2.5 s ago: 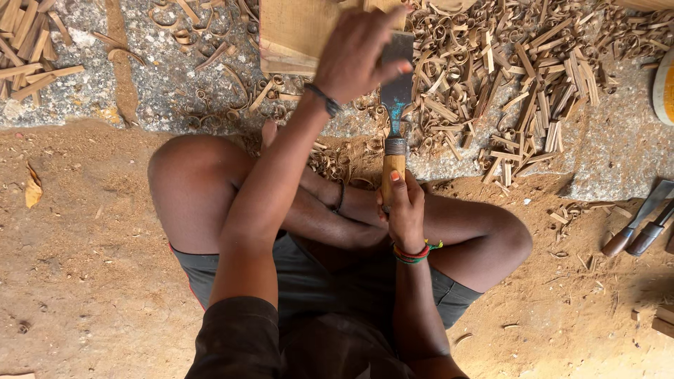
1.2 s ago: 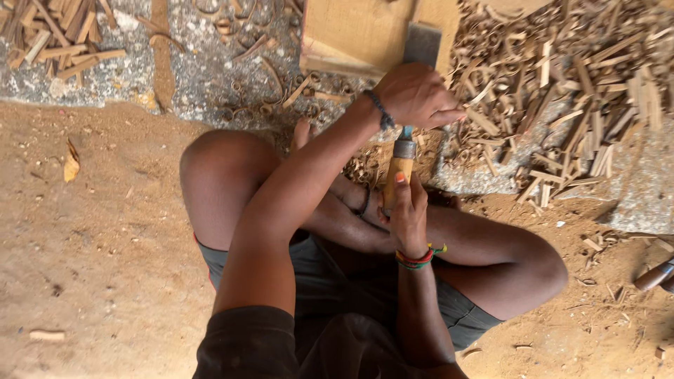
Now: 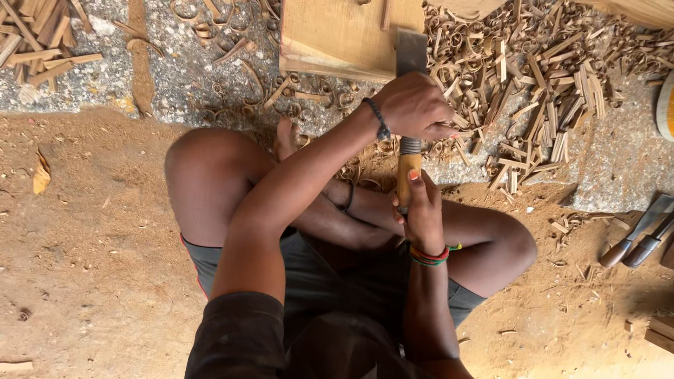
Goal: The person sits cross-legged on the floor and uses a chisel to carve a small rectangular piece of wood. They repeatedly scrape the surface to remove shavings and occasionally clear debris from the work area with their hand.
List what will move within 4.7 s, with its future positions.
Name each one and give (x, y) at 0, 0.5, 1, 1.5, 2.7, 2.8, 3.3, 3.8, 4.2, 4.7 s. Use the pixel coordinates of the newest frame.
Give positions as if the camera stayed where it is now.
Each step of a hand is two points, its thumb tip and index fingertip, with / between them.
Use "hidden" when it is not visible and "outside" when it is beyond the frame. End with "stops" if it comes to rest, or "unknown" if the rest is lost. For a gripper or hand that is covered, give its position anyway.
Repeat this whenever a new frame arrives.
wide chisel with light wooden handle: (411, 122) (404, 122) (404, 117) (395, 115) (400, 78) (401, 77) (395, 78) (493, 109) (424, 138) (404, 132)
small thin wood strip: (386, 15) (386, 15) (386, 15) (386, 15) (386, 15) (386, 15) (386, 15) (386, 15) (386, 15) (402, 9)
left hand: (454, 132)/(422, 123) (447, 130)/(416, 124) (444, 123)/(414, 120) (437, 120)/(404, 116) (443, 90)/(416, 82) (444, 85)/(417, 76) (389, 85)/(378, 81) (395, 44)/(395, 3) (391, 41)/(395, 14) (394, 32)/outside
right hand: (419, 170)/(400, 177) (416, 168)/(398, 184) (415, 163)/(396, 176) (395, 164)/(382, 172) (395, 123)/(382, 136) (396, 123)/(383, 131) (392, 123)/(380, 124) (457, 156)/(453, 156) (408, 189)/(408, 185) (397, 185)/(391, 176)

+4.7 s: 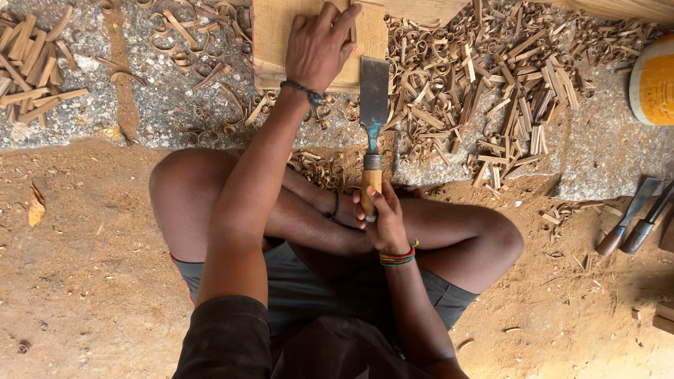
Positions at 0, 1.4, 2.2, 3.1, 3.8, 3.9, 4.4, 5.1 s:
wide chisel with light wooden handle: (373, 137) (371, 130) (366, 129) (369, 92) (436, 126) (437, 145) (401, 147) (403, 140)
left hand: (354, 46)/(354, 6) (416, 133)/(387, 128) (412, 119)/(388, 120) (420, 88)/(389, 89) (390, 92)/(384, 80) (370, 71)/(366, 46) (358, 57)/(356, 34) (356, 55)/(356, 10)
right hand: (371, 187)/(367, 180) (384, 174)/(385, 152) (376, 172)/(380, 146) (375, 135)/(379, 113) (438, 176)/(442, 151) (433, 191)/(443, 168) (404, 190)/(413, 167) (406, 186)/(415, 161)

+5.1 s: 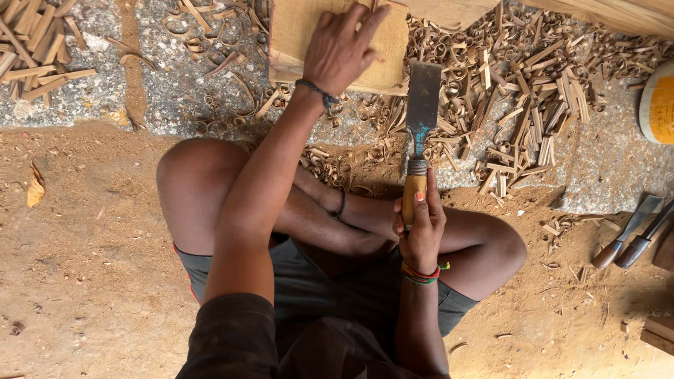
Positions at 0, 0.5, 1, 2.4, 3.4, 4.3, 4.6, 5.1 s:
wide chisel with light wooden handle: (419, 144) (396, 133) (393, 133) (384, 120) (434, 116) (397, 133) stops
left hand: (375, 52)/(380, 5) (436, 139)/(403, 132) (431, 136)/(398, 131) (422, 121)/(390, 114) (475, 126)/(448, 118) (436, 135)/(417, 132) (439, 134)/(411, 132) (435, 134)/(410, 131)
right hand: (419, 193)/(429, 167) (413, 181)/(412, 158) (411, 180)/(409, 156) (396, 163)/(395, 142) (445, 171)/(441, 142) (416, 181)/(413, 156) (413, 180)/(412, 155) (411, 181)/(410, 155)

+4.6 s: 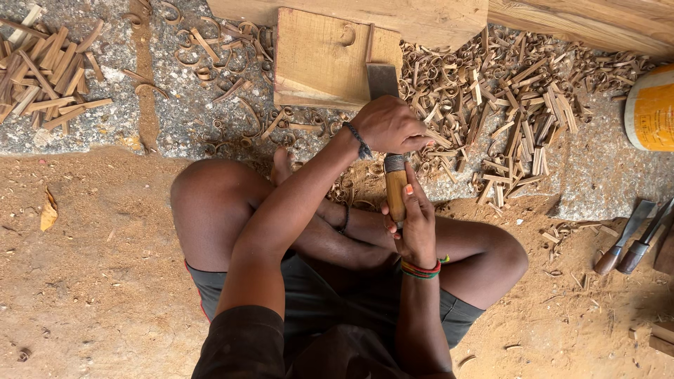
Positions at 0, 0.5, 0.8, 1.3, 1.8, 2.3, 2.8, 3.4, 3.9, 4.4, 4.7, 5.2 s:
wide chisel with light wooden handle: (391, 142) (390, 143) (391, 144) (390, 144) (387, 143) (383, 138) (380, 131) (388, 115) (432, 121) (418, 168) (416, 163) (422, 168)
left hand: (432, 144)/(406, 143) (428, 144)/(405, 142) (429, 145)/(403, 143) (429, 144)/(405, 141) (422, 142)/(396, 139) (418, 138)/(389, 133) (415, 131)/(389, 128) (426, 121)/(403, 114) (384, 129)/(378, 125) (370, 86)/(369, 60) (369, 83)/(371, 58) (369, 78)/(368, 60)
right hand: (410, 186)/(407, 163) (407, 187)/(406, 164) (410, 187)/(406, 166) (408, 188)/(406, 165) (401, 188)/(400, 164) (394, 179)/(395, 156) (389, 170)/(391, 150) (394, 155)/(396, 134) (437, 173)/(435, 148) (422, 215)/(428, 189) (420, 209)/(426, 184) (424, 211)/(431, 189)

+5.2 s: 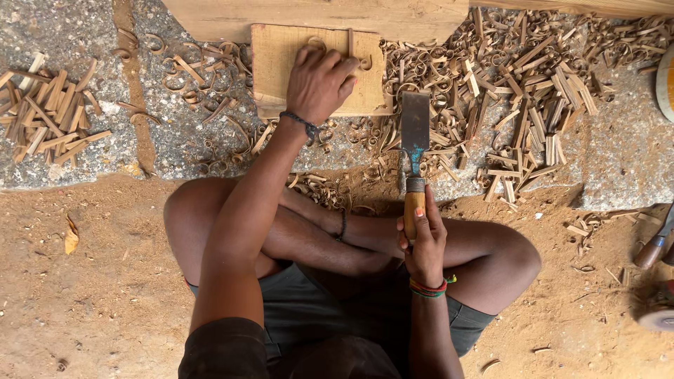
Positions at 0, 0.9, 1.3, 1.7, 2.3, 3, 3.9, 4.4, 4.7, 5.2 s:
wide chisel with light wooden handle: (415, 165) (390, 158) (374, 150) (370, 145) (371, 118) (510, 142) (424, 156) (409, 159) (437, 185) (461, 218)
small thin wood strip: (350, 44) (350, 44) (350, 44) (350, 44) (350, 44) (350, 44) (350, 44) (363, 40) (420, 90) (81, 25)
left hand: (356, 79)/(353, 61) (398, 109)/(394, 58) (415, 160)/(383, 148) (410, 141)/(383, 141) (410, 117)/(380, 115) (408, 137)/(412, 128) (367, 90)/(360, 51) (373, 63)/(351, 47) (410, 86)/(403, 78) (78, 46)/(65, 51)
right hand: (419, 210)/(428, 186) (399, 204)/(404, 177) (389, 198)/(390, 172) (383, 191)/(385, 166) (374, 155)/(381, 134) (506, 191)/(489, 165) (425, 206)/(435, 180) (411, 207)/(421, 180) (438, 229)/(446, 205) (451, 265)/(463, 239)

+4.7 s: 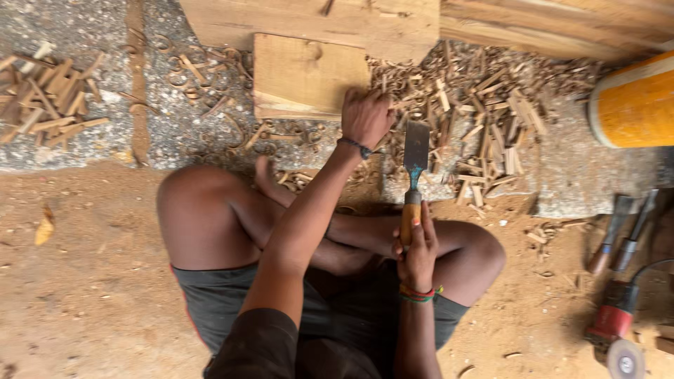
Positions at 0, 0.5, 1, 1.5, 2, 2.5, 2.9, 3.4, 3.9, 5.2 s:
wide chisel with light wooden handle: (414, 181) (437, 209) (396, 177) (251, 139) (328, 152) (338, 159) (334, 170) (307, 175) (319, 169) (350, 159)
small thin wood strip: (396, 104) (102, 36) (72, 205) (40, 205) (44, 108) hidden hidden hidden hidden hidden
small thin wood strip: hidden hidden hidden hidden hidden hidden hidden hidden (513, 158) (326, 76)
left hand: (387, 101)/(381, 95) (96, 54)/(83, 56) (76, 217)/(70, 223) (51, 214)/(42, 217) (27, 116)/(2, 117) (82, 150)/(22, 130) (299, 160)/(289, 121) (494, 187)/(512, 175) (500, 159)/(509, 153) (330, 90)/(312, 96)
right hand: (417, 219)/(422, 200) (431, 252)/(439, 231) (386, 209)/(402, 187) (271, 194)/(277, 160) (334, 192)/(347, 169) (335, 198)/(337, 192) (335, 209)/(335, 202) (305, 222)/(313, 213) (310, 221)/(314, 213) (350, 198)/(347, 202)

